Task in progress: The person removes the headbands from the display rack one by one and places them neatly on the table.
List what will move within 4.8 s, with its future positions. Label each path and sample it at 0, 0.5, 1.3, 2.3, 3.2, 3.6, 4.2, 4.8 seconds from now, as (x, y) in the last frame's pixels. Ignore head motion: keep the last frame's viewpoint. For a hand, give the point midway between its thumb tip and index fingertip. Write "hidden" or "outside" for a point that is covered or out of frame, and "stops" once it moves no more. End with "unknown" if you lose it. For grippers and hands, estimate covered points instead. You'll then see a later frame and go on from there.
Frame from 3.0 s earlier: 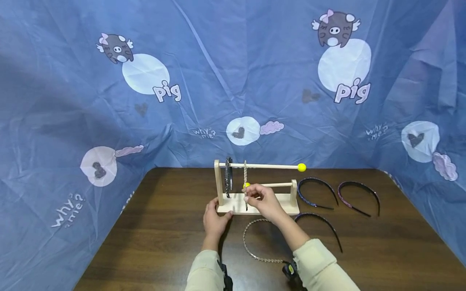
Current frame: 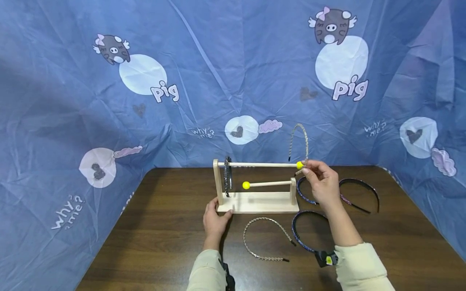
beige braided headband: (300, 145) (315, 152) (334, 179) (359, 225) (363, 235) stops
right hand: (298, 166) (312, 171) (324, 190) (339, 222) (338, 227) (336, 223) (319, 206) (295, 198)

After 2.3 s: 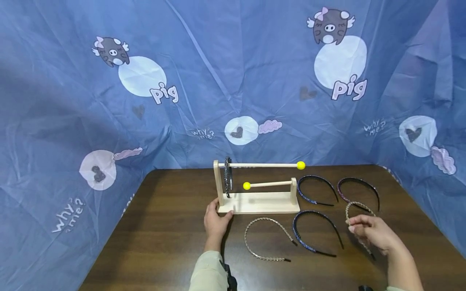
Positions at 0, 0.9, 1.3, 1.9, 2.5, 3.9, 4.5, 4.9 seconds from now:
beige braided headband: (360, 224) (364, 234) stops
right hand: (340, 221) (339, 227) (337, 222) (320, 206) (296, 198) (241, 191) (231, 192) (235, 192)

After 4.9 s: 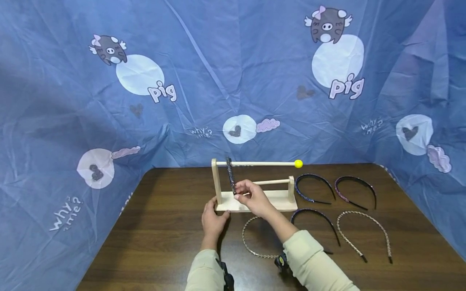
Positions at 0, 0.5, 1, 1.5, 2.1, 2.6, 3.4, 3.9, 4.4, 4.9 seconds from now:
black rhinestone headband: (231, 175) (235, 170) (246, 165) (254, 157) (263, 157) (275, 150) (302, 142) (328, 146) (356, 161) (393, 181)
right hand: (233, 190) (240, 187) (250, 185) (255, 181) (265, 182) (275, 176) (298, 169) (320, 171) (343, 182) (375, 192)

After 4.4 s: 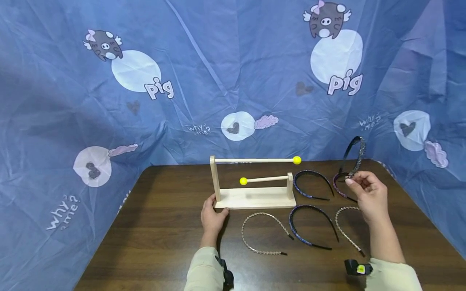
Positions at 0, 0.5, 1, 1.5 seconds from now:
black rhinestone headband: (354, 157) (390, 176) (410, 193) (414, 207)
right hand: (341, 178) (372, 188) (389, 200) (387, 212)

